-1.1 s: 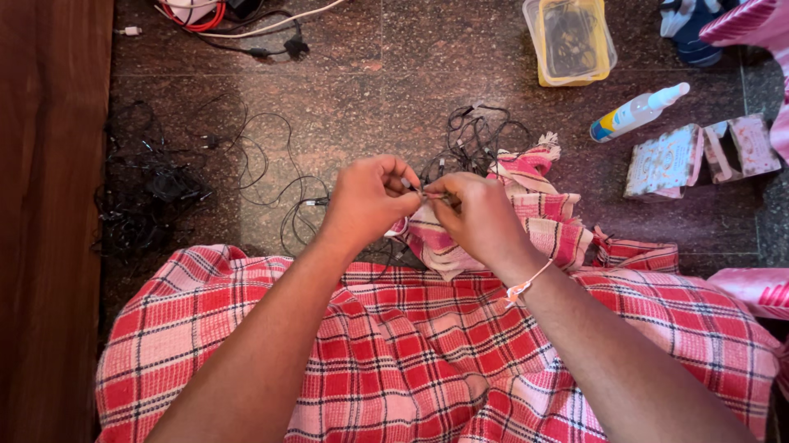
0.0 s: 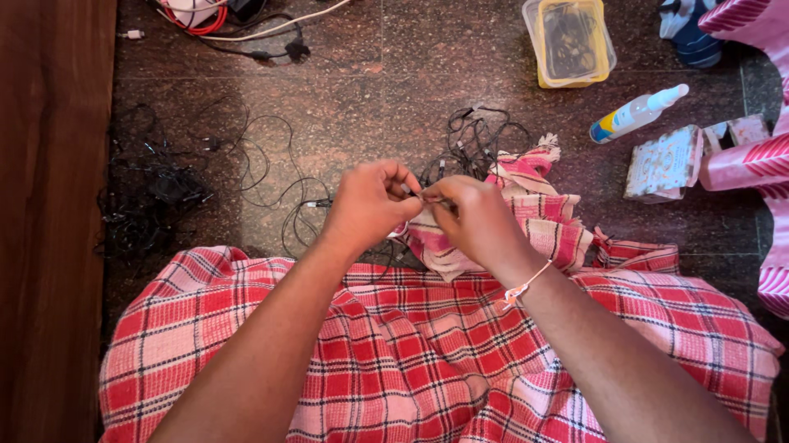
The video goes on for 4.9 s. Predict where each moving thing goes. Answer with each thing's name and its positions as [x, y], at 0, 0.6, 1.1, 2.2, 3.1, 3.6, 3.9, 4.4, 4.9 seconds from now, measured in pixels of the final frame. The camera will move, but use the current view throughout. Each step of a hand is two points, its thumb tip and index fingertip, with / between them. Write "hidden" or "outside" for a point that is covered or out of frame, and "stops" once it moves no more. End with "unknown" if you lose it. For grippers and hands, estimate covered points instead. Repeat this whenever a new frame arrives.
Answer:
right hand: [434, 205]/[430, 195] [433, 206]/[430, 195] [441, 201]/[438, 191] [430, 195]/[428, 176] [436, 200]/[441, 188] [436, 199]/[439, 188] [429, 200]/[432, 189] stops

